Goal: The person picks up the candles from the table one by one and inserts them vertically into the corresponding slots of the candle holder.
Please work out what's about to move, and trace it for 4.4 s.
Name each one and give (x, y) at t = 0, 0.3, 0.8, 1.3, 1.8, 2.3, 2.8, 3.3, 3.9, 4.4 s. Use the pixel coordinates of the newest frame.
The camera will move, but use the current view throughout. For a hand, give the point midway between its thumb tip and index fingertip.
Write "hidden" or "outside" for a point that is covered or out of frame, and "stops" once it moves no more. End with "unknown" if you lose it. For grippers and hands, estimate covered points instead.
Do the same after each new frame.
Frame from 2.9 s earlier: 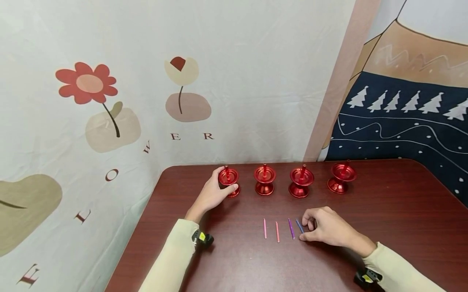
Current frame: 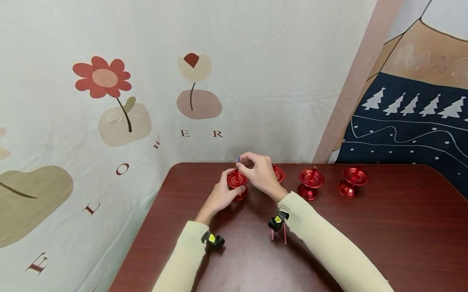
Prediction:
purple candle: (300, 233) (300, 233) (300, 233) (300, 233) (300, 233) (300, 233) (300, 233) (300, 232) (299, 230) (296, 214)
left hand: (233, 178) (232, 178) (232, 178) (232, 178) (232, 177) (228, 170) (240, 168) (262, 177) (267, 172) (270, 172)
right hand: (231, 164) (230, 165) (229, 164) (230, 166) (243, 174) (275, 191) (295, 212) (292, 232) (297, 233) (292, 221)

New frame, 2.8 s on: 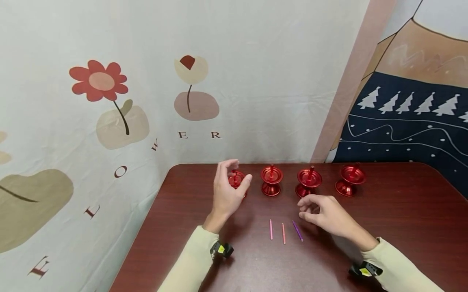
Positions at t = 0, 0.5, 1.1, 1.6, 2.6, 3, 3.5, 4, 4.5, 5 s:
purple candle: (298, 231) (298, 231) (297, 229) (293, 213) (278, 162) (274, 161) (270, 163) (271, 163) (264, 163) (258, 163)
red metal candle holder: (271, 181) (271, 181) (272, 180) (272, 179) (271, 182) (271, 182) (270, 182) (270, 182) (264, 181) (259, 181)
left hand: (237, 168) (260, 177) (265, 172) (268, 172) (268, 175) (268, 176) (268, 176) (266, 176) (260, 175) (255, 175)
right hand: (294, 212) (290, 232) (295, 233) (291, 220) (270, 165) (268, 163) (265, 164) (266, 168) (273, 191) (278, 222)

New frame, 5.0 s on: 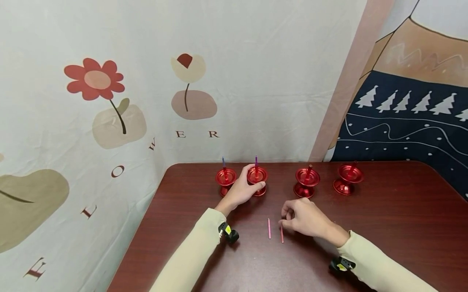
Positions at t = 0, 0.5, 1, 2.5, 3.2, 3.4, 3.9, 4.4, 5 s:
coral candle: (282, 232) (283, 231) (292, 228) (299, 225) (306, 218) (310, 212) (315, 200) (308, 187) (305, 165)
red metal candle holder: (306, 182) (306, 182) (306, 182) (309, 181) (307, 181) (306, 181) (300, 180) (295, 180) (292, 180)
left hand: (253, 174) (251, 173) (249, 183) (298, 177) (302, 175) (301, 175) (296, 174) (291, 174) (289, 173)
right hand: (276, 221) (277, 235) (289, 234) (301, 230) (306, 226) (311, 221) (311, 208) (303, 195) (297, 171)

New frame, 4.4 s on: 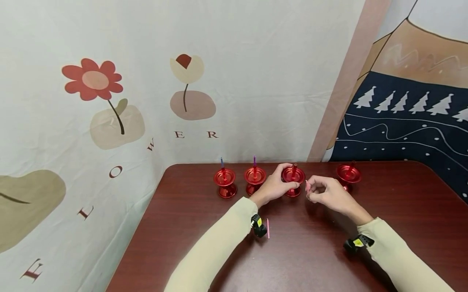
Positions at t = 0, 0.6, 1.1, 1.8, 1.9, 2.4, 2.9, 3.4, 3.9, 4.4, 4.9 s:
coral candle: (307, 187) (303, 166) (299, 158) (295, 158) stops
pink candle: (268, 229) (268, 229) (268, 229) (268, 229) (268, 229) (268, 229) (268, 229) (268, 229) (268, 228) (276, 224) (299, 221)
right hand: (302, 195) (296, 172) (291, 160) (289, 160) (289, 160) (288, 164) (291, 185) (273, 222) (263, 232) (277, 228) (302, 229)

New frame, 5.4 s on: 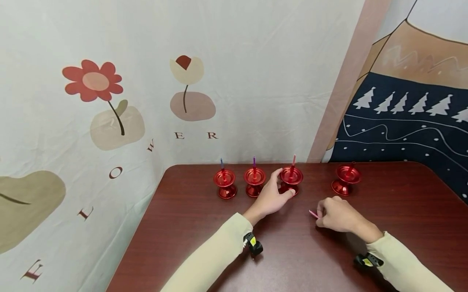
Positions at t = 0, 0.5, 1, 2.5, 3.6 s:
pink candle: (314, 214) (347, 191) (366, 165) (337, 179) (330, 162)
red metal candle holder: (346, 179) (346, 179) (346, 179) (323, 182) (325, 180)
left hand: (283, 179) (294, 199) (312, 195) (320, 179) (318, 176)
right hand: (315, 222) (344, 198) (356, 170) (330, 182) (325, 162)

